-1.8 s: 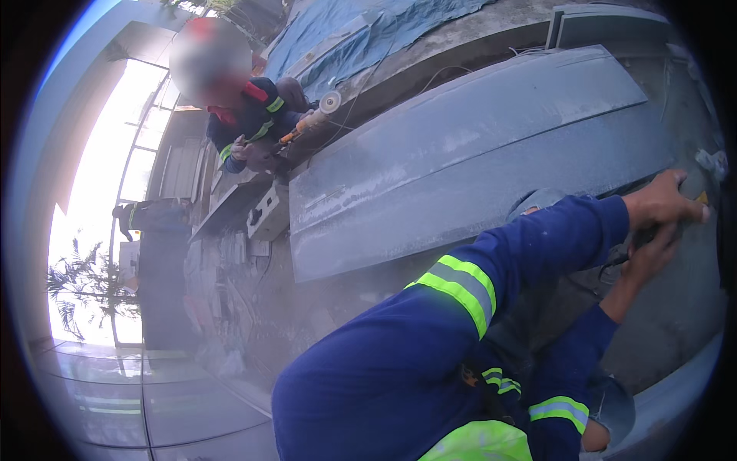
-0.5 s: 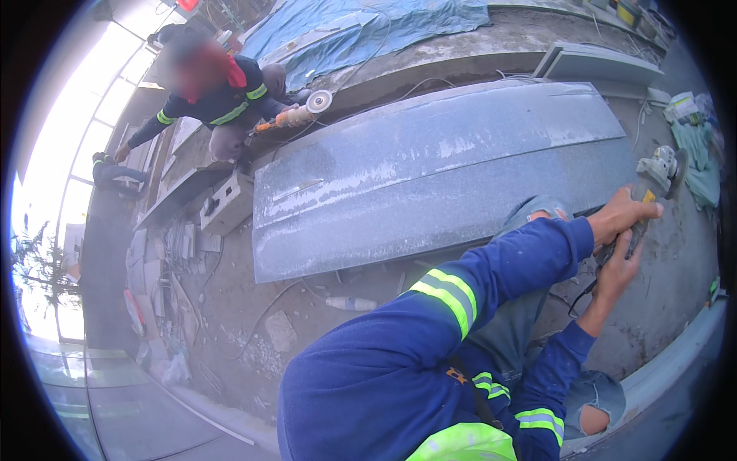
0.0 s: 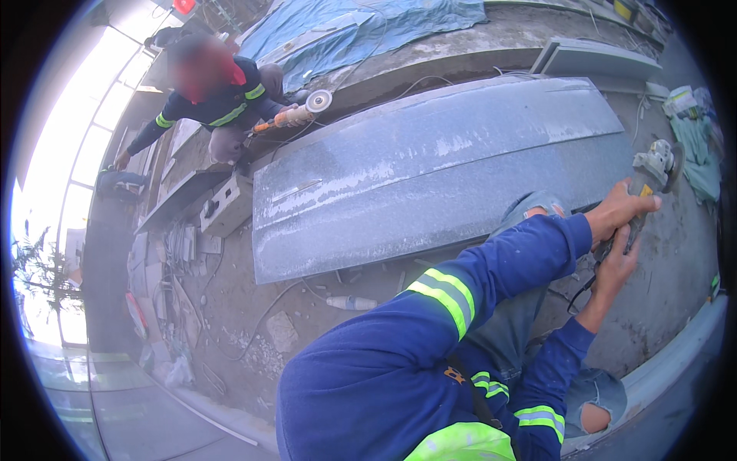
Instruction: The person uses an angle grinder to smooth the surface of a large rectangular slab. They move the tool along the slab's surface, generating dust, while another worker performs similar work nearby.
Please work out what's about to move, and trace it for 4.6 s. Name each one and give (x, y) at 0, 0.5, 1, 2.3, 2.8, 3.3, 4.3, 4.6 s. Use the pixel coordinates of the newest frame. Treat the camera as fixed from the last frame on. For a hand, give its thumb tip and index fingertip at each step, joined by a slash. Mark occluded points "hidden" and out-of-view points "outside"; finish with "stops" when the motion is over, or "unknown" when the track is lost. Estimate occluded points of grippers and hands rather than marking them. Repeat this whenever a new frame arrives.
grey angle grinder with yellow label: (643, 195) (640, 194) (639, 194) (664, 234) (675, 251) (671, 254) (646, 211) (620, 203)
left hand: (655, 204)/(642, 185) (653, 203)/(640, 186) (653, 203)/(643, 184) (77, 177)/(79, 189) (420, 432)/(539, 411) outside (640, 150)/(637, 201) (622, 151)/(613, 189)
right hand: (626, 224)/(630, 220) (625, 224)/(631, 220) (623, 224)/(628, 219) (643, 236)/(639, 236) (651, 254)/(648, 251) (650, 258)/(645, 259) (620, 236)/(623, 231) (597, 231)/(605, 227)

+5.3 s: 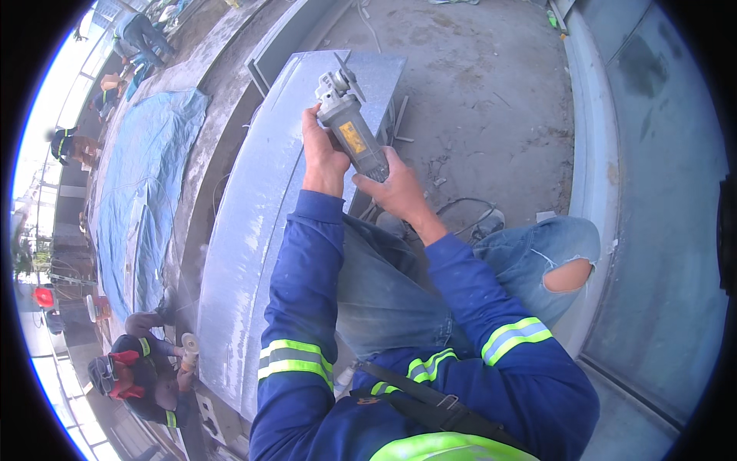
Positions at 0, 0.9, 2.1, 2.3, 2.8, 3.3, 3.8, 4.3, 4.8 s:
grey angle grinder with yellow label: (351, 130) (397, 67) stops
left hand: (310, 104)/(347, 108) (398, 63)/(395, 78) (390, 60)/(389, 73) stops
right hand: (354, 176)/(370, 154) (392, 77)/(381, 95) (388, 72)/(377, 87) (388, 73)/(376, 88) (388, 73)/(376, 88) (388, 73)/(375, 89) (392, 72)/(378, 85) stops

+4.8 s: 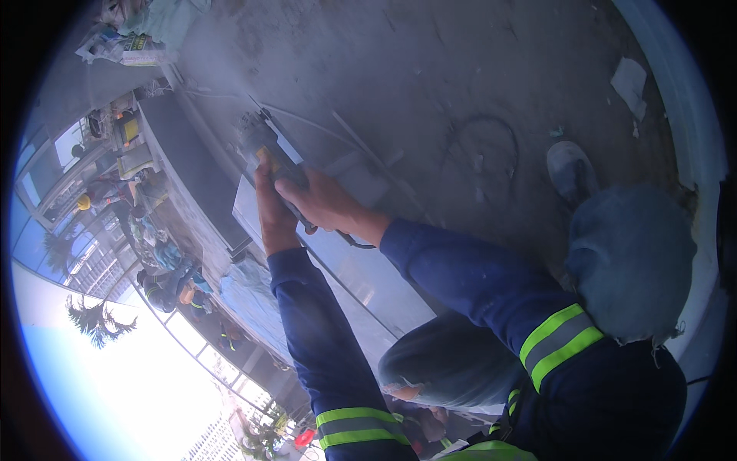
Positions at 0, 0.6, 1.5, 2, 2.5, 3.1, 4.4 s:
grey angle grinder with yellow label: (271, 158) (267, 153) (264, 145) stops
left hand: (259, 158)/(278, 150) (255, 155)/(276, 147) (254, 150)/(277, 144) (256, 152)/(282, 148) (254, 149)/(280, 145) (252, 144)/(275, 140) (255, 143)/(277, 141)
right hand: (281, 181)/(294, 190) (275, 179)/(295, 184) (268, 169)/(291, 181) (267, 162)/(282, 177) (269, 166)/(283, 183) (272, 171)/(290, 185) (273, 171)/(292, 181)

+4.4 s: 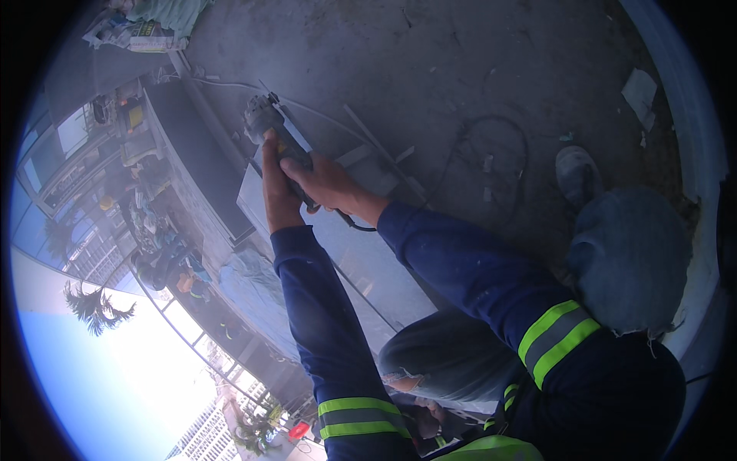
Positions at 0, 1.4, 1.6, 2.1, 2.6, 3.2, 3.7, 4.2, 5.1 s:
grey angle grinder with yellow label: (276, 138) (279, 147) (281, 148) (282, 146) (279, 144) (278, 141) (279, 142) (281, 146) (287, 155)
left hand: (266, 134)/(287, 133) (268, 138)/(289, 136) (268, 142)/(290, 139) (269, 141)/(291, 137) (268, 137)/(288, 135) (265, 133)/(288, 133) (266, 134)/(288, 134) (269, 139)/(291, 137) (275, 149)/(296, 143)
right hand: (283, 163)/(301, 173) (286, 167)/(300, 182) (287, 171)/(300, 184) (290, 168)/(302, 184) (286, 164)/(299, 183) (282, 159)/(298, 175) (284, 161)/(299, 180) (287, 165)/(301, 183) (295, 176)/(311, 192)

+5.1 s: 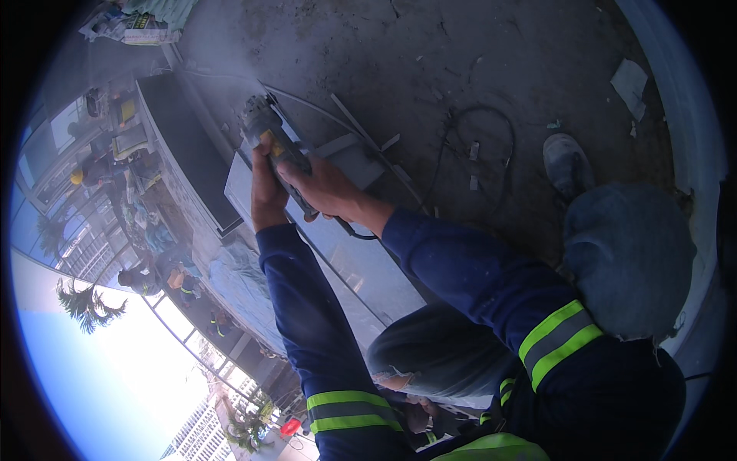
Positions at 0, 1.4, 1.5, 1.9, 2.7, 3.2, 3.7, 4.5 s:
left hand: (262, 137)/(283, 132) (255, 124)/(277, 125) (256, 125)/(277, 126) (258, 132)/(278, 129) (262, 136)/(284, 134) (264, 140)/(286, 136) (263, 140)/(282, 133) (256, 132)/(277, 130)
right hand: (281, 162)/(296, 179) (271, 146)/(284, 170) (272, 148)/(285, 172) (276, 155)/(288, 174) (279, 161)/(297, 183) (281, 167)/(297, 181) (280, 167)/(296, 180) (274, 152)/(287, 175)

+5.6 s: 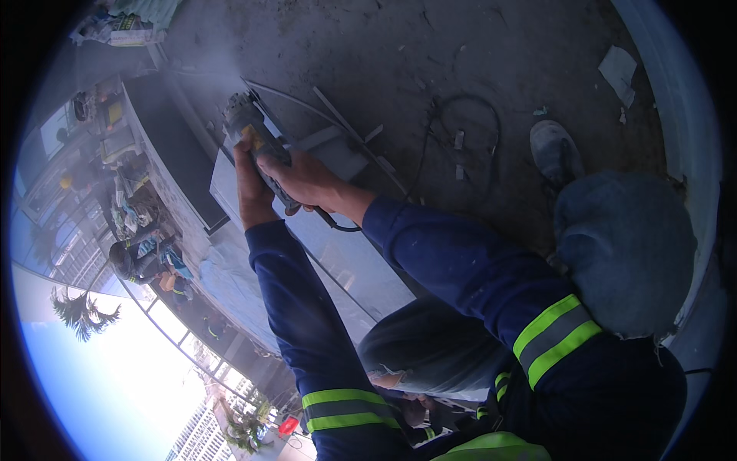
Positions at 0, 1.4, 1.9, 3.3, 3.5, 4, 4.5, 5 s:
grey angle grinder with yellow label: (254, 139) (259, 144) (252, 135) (260, 146) (261, 148) (266, 154) (264, 151) (260, 144)
left hand: (242, 136)/(265, 129) (252, 140)/(275, 139) (247, 128)/(266, 128) (253, 143)/(278, 141) (253, 144)/(277, 142) (257, 150)/(281, 146) (255, 145)/(278, 143) (251, 139)/(274, 139)
right hand: (261, 157)/(275, 176) (265, 166)/(279, 185) (257, 153)/(270, 172) (267, 166)/(280, 182) (268, 168)/(280, 183) (274, 179)/(287, 189) (272, 172)/(283, 186) (266, 162)/(275, 179)

